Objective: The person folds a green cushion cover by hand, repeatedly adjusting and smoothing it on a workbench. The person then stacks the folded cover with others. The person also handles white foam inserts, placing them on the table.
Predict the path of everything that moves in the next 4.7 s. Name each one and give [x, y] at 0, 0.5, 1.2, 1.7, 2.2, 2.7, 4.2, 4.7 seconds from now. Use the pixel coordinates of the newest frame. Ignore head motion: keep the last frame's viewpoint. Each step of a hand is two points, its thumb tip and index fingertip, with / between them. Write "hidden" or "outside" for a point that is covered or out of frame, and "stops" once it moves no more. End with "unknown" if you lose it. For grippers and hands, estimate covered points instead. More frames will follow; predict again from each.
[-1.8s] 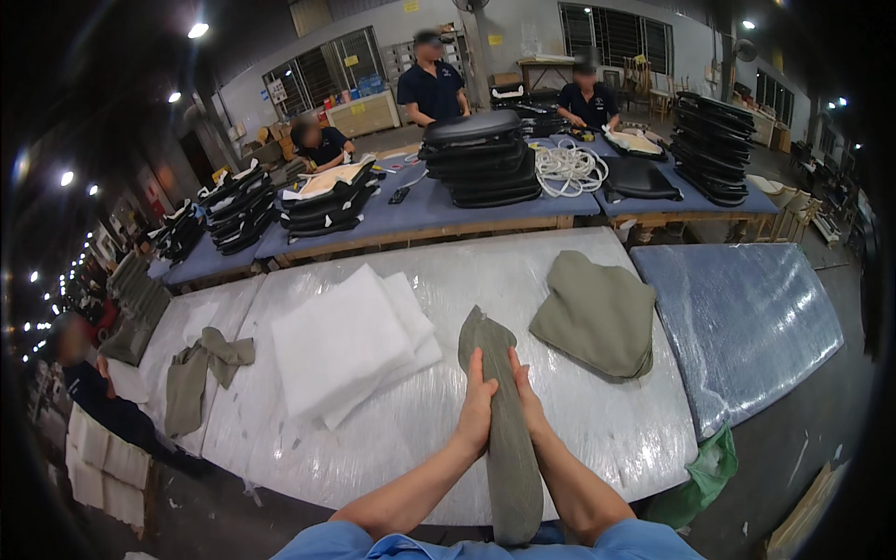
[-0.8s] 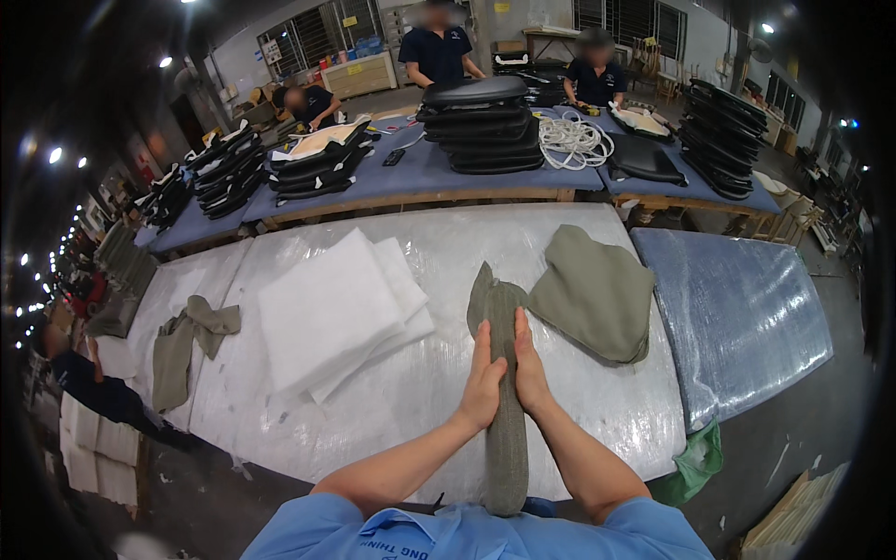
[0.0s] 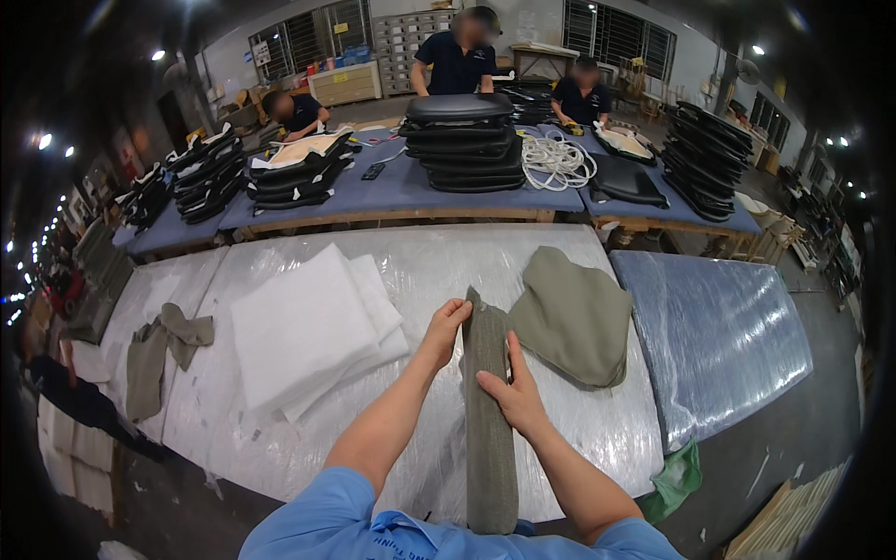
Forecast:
olive green fabric-covered cushion: [489, 413] [485, 400] [491, 405] [494, 405] [493, 398] [481, 404] [478, 397] [484, 405]
left hand: [470, 300]/[477, 303] [456, 288]/[460, 292] [443, 273]/[455, 301] [461, 264]/[469, 290] [466, 291]/[473, 294] [466, 304]/[458, 276] [466, 298]/[475, 309] [489, 316]/[486, 319]
right hand: [483, 373]/[511, 333] [493, 289]/[473, 302] [509, 291]/[476, 316] [502, 303]/[491, 321] [505, 305]/[494, 323] [484, 300]/[472, 320] [491, 296]/[483, 296] [475, 271]/[480, 285]

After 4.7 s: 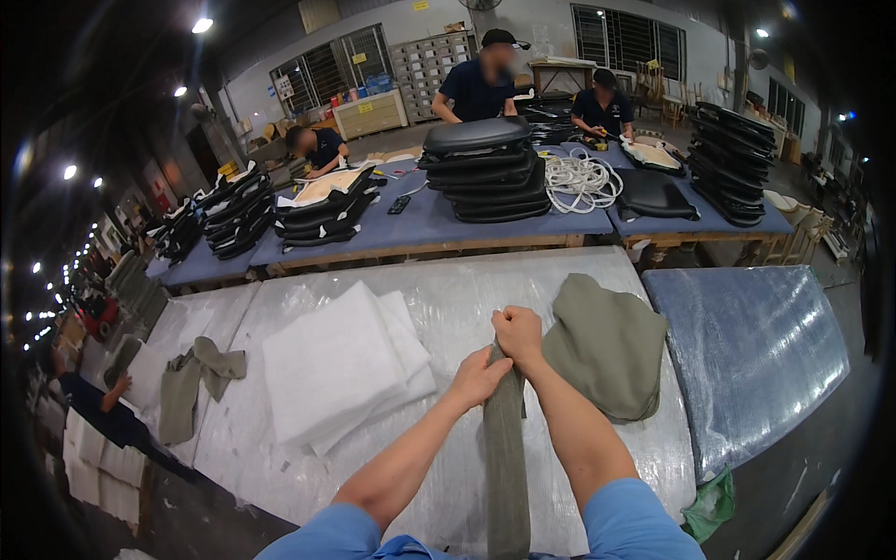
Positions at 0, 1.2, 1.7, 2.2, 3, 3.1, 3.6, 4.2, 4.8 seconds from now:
olive green fabric-covered cushion: [505, 448] [505, 449] [510, 446] [553, 467] [482, 494] [480, 491] [478, 510] [487, 534] [480, 544]
left hand: [509, 360]/[507, 361] [460, 332]/[466, 347] [488, 320]/[484, 331] [474, 507]/[467, 513] [359, 458]/[369, 463] [360, 459]/[366, 463] [364, 492]/[387, 493] [452, 511]/[453, 497] unknown
right hand: [495, 312]/[502, 325] [508, 333]/[486, 353] [508, 338]/[500, 358] [635, 376]/[620, 373] [610, 477]/[589, 480] [612, 472]/[597, 462] [597, 489]/[577, 496] [517, 515]/[535, 495] [526, 481]/[537, 465]

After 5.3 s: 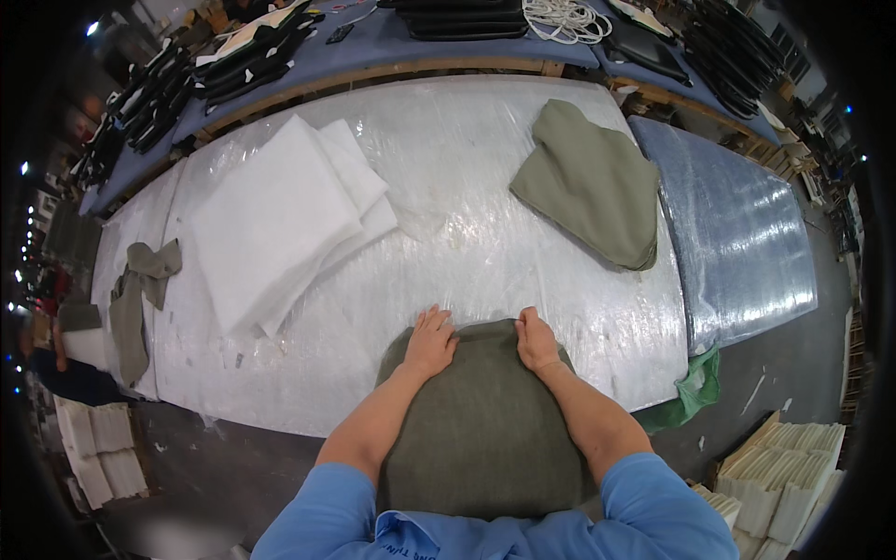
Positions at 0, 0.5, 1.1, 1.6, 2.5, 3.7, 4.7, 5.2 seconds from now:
olive green fabric-covered cushion: [482, 420] [478, 420] [474, 412] [463, 418] [470, 409] [503, 393] [480, 343] [482, 340]
left hand: [455, 336]/[453, 319] [469, 334]/[456, 337] [464, 318]/[450, 327] [450, 336]/[436, 335] [433, 319]/[420, 328] [322, 403]/[357, 399] [299, 315]/[345, 320] [315, 337]/[348, 323]
right hand: [515, 322]/[522, 318] [501, 329]/[509, 330] [497, 316]/[503, 321] [484, 325]/[493, 328] [510, 322]/[513, 322] [646, 376]/[601, 374] [630, 304]/[600, 310] [630, 302]/[604, 303]

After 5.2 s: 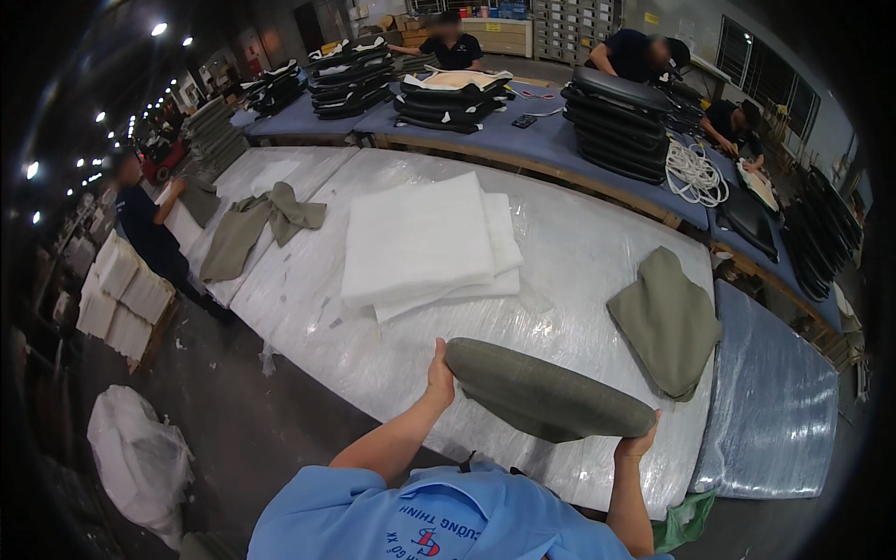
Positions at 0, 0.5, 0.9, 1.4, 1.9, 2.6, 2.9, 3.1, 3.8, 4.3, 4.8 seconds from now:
olive green fabric-covered cushion: [549, 392] [565, 393] [573, 390] [581, 391] [580, 403] [593, 400] [585, 398] [597, 402] [645, 425] [654, 418] [608, 433]
left hand: [433, 334]/[456, 340] [582, 407]/[605, 376] [609, 419]/[649, 384] [613, 418]/[628, 395] [615, 421]/[622, 391] [619, 417]/[624, 401] [618, 419]/[621, 399] [633, 425]/[645, 396] [685, 423]/[670, 422] [671, 424]/[667, 418] [606, 411]/[597, 417]
right hand: [661, 409]/[643, 403] [658, 402]/[631, 401] [663, 415]/[648, 396] [657, 409]/[639, 399] [659, 401]/[633, 397] [660, 410]/[637, 403] [653, 403]/[630, 404] [667, 427]/[646, 403] [653, 478]/[665, 446] [663, 469]/[672, 449] [650, 476]/[652, 433]

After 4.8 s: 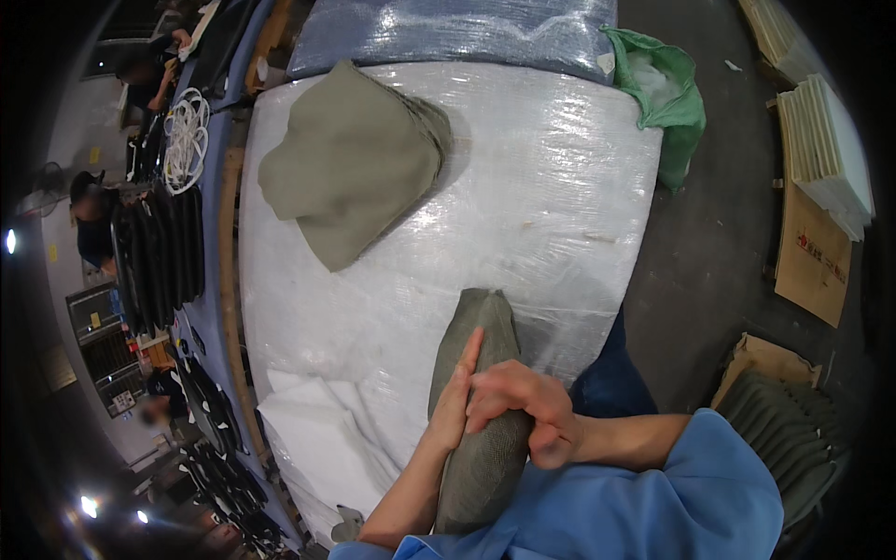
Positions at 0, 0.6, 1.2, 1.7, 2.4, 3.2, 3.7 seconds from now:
olive green fabric-covered cushion: [480, 427] [452, 421] [447, 425] [427, 431] [372, 527] [395, 538] [467, 547]
left hand: [458, 362]/[477, 332] [383, 405]/[413, 363] [471, 439]/[432, 393] [409, 443]/[377, 398] [388, 548]/[329, 546] [413, 559]/[393, 556] outside
right hand: [559, 438]/[477, 379] [486, 358]/[455, 338] [457, 376]/[451, 375] [445, 332]/[441, 345] [360, 526]/[329, 488] outside/[380, 557] outside/[477, 545]

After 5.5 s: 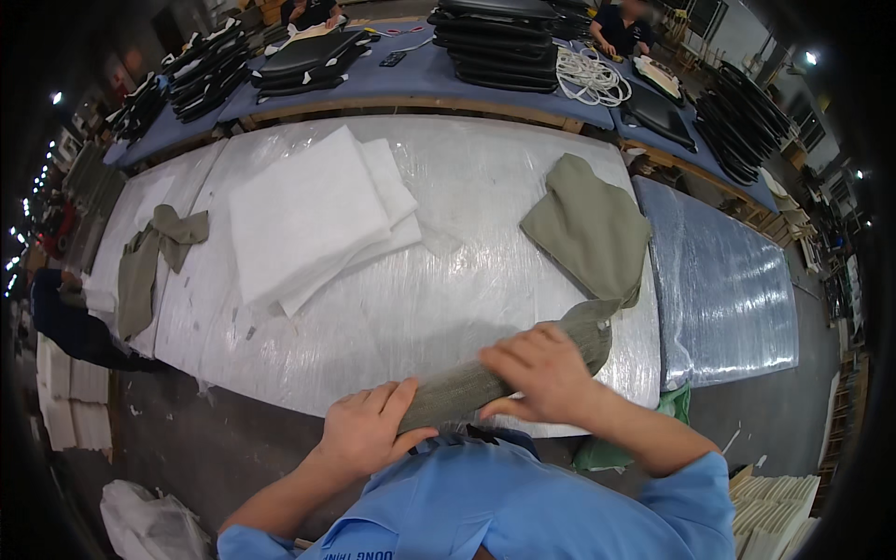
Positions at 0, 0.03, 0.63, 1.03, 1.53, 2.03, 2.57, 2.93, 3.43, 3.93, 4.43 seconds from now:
olive green fabric-covered cushion: [476, 385] [474, 387] [482, 365] [499, 366] [511, 397] [539, 394] [532, 401] [526, 392] [518, 388] [488, 393] [512, 364]
left hand: [436, 435]/[412, 384] [434, 435]/[411, 386] [459, 403]/[449, 344] [462, 414]/[442, 354] [590, 348]/[588, 320] [606, 321]/[598, 327] [583, 367]/[596, 351] [583, 336]/[588, 346] [591, 327]/[577, 340] [476, 352]/[484, 342] [442, 457]/[425, 379]
right hand: [484, 411]/[488, 359] [497, 404]/[507, 352] [504, 367]/[532, 335] [625, 286]/[615, 287] [625, 337]/[609, 349] [626, 330]/[616, 356] [622, 328]/[613, 354] [627, 325]/[617, 353] [619, 318]/[620, 333] [581, 327]/[578, 315] [611, 270]/[606, 272]

